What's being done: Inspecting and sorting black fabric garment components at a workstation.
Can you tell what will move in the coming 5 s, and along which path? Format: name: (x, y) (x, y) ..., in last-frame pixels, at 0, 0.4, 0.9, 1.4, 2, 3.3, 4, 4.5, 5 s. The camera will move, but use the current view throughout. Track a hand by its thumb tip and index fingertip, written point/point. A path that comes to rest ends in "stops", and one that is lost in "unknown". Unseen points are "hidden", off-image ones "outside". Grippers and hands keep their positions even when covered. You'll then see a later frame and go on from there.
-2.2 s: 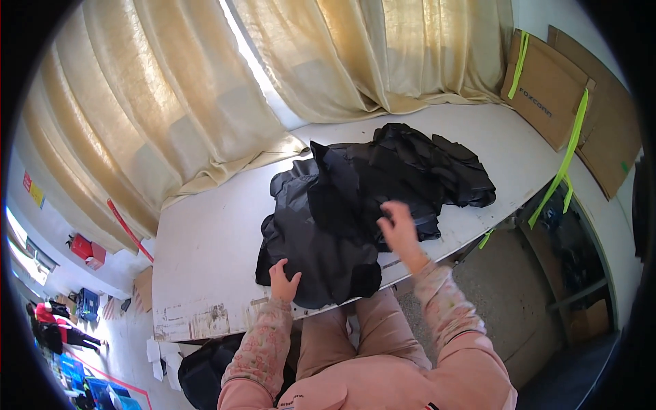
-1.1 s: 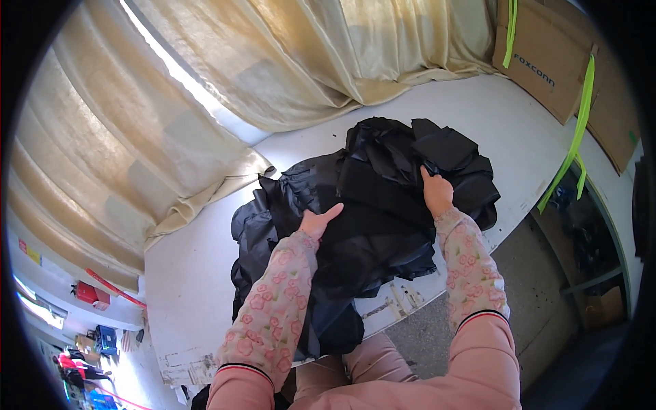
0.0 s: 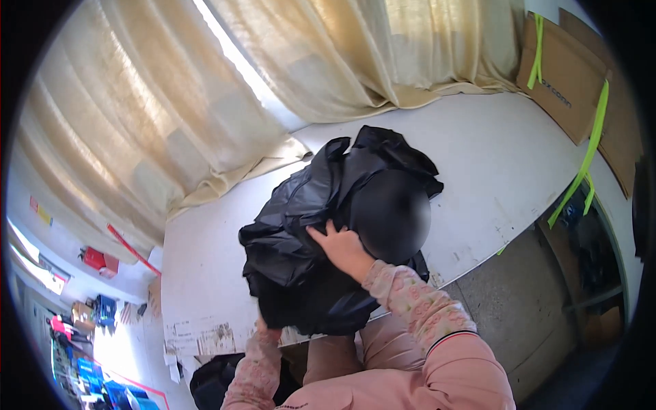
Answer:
pile of black fabric pieces: (333, 225) (376, 207) (378, 217) (376, 212) stops
black fabric panel with mesh: hidden hidden (406, 129) (400, 126) (388, 90) (272, 351) (306, 373) (250, 358) (248, 370)
left hand: (265, 304)/(273, 295) (360, 260)/(366, 257) (331, 288)/(322, 278) (404, 239)/(401, 210) (404, 244)/(401, 215) (282, 336)/(243, 307) (279, 377)/(298, 347) (232, 329)/(253, 311) (210, 340)/(216, 328)
right hand: (330, 241)/(312, 228) (392, 213)/(374, 197) (391, 257)/(381, 224) (428, 146)/(428, 139) (401, 92)/(396, 81) (261, 318)/(266, 318) (312, 289)/(305, 275) (261, 351)/(252, 334) (277, 347)/(283, 334)

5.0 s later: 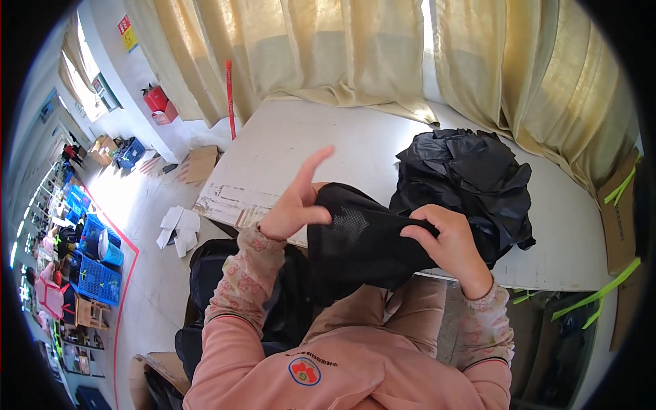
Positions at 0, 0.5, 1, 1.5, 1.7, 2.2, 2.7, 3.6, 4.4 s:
black fabric panel with mesh: (364, 244) (398, 213) (402, 207) (354, 242) (406, 212) (371, 222) (319, 189) (325, 145) (308, 200)
left hand: (335, 194)/(344, 187) (296, 226)/(309, 218) (371, 245)/(388, 246) (286, 217)/(301, 209) (286, 213)/(283, 198) (368, 186)/(352, 159) (337, 164)/(320, 142) (273, 224)/(277, 227) (339, 239)/(337, 220)
right hand: (404, 234)/(417, 224) (449, 171)/(446, 177) (465, 144)/(449, 149) (446, 215)/(450, 216) (475, 177)/(480, 180) (429, 189)/(426, 176) (441, 165)/(451, 134) (360, 122)/(353, 109) (501, 211)/(513, 205)

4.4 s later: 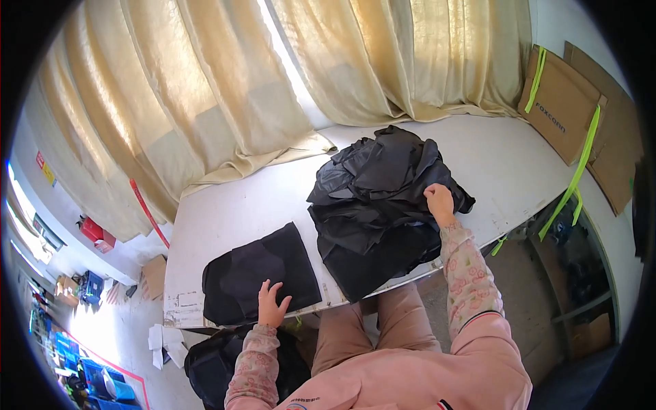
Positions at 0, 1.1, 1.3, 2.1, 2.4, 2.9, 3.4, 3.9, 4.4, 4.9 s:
black fabric panel with mesh: hidden (351, 228) (326, 224) (321, 271) (310, 287) (343, 313) (302, 309) (280, 284) (286, 297) (302, 307)
left hand: (288, 301)/(278, 287) (324, 253)/(314, 237) (278, 222)/(275, 214) (337, 278)/(293, 234) (307, 284)/(304, 252) (322, 313)/(331, 286) (265, 305)/(277, 273) (239, 271)/(252, 258) (230, 267)/(244, 265) (259, 276)/(253, 275)
right hand: (420, 195)/(428, 182) (324, 262)/(325, 254) (380, 208)/(369, 181) unknown

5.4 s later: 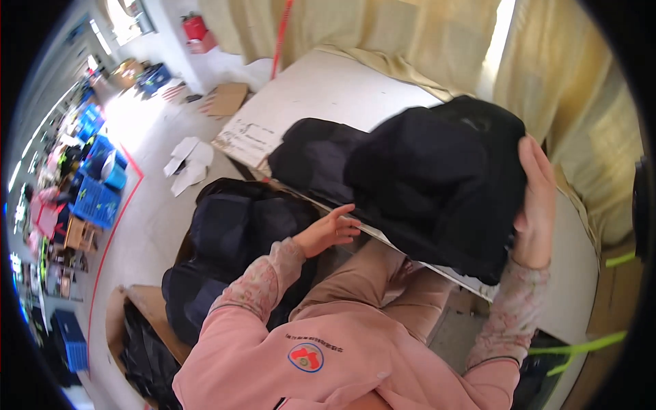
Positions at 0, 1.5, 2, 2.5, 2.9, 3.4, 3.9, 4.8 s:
black fabric panel with mesh: (443, 184) (431, 191) (441, 170) (396, 145) (485, 129) (384, 162) (359, 155) (356, 169)
left hand: (343, 222)/(356, 208) (312, 147)/(328, 147) (393, 259)/(395, 262) (379, 191)/(365, 181) (356, 248)/(356, 250) (381, 192)/(406, 203) (284, 111)/(280, 98) (369, 217)/(374, 191)
right hand: (525, 141)/(514, 132) (537, 172)/(527, 152) (447, 42)/(435, 25) (444, 87)/(446, 72) (529, 55)/(526, 46) (495, 43)/(475, 18) (420, 188)/(421, 179) (503, 212)/(518, 197)

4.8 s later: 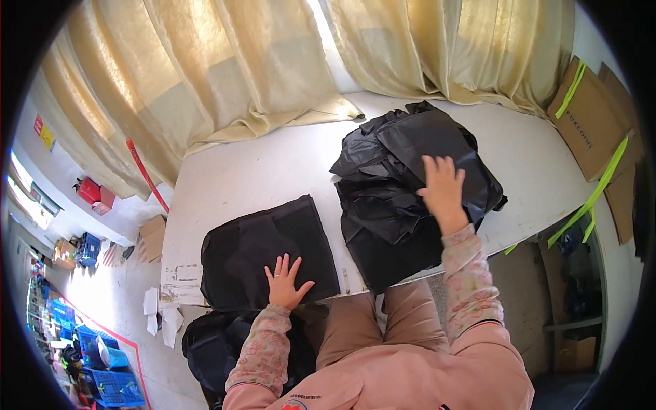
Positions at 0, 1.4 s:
black fabric panel: (425, 149) (408, 269)
left hand: (312, 284)/(299, 260) (377, 329)/(390, 300)
right hand: (420, 187)/(423, 164) (460, 238)/(454, 224)

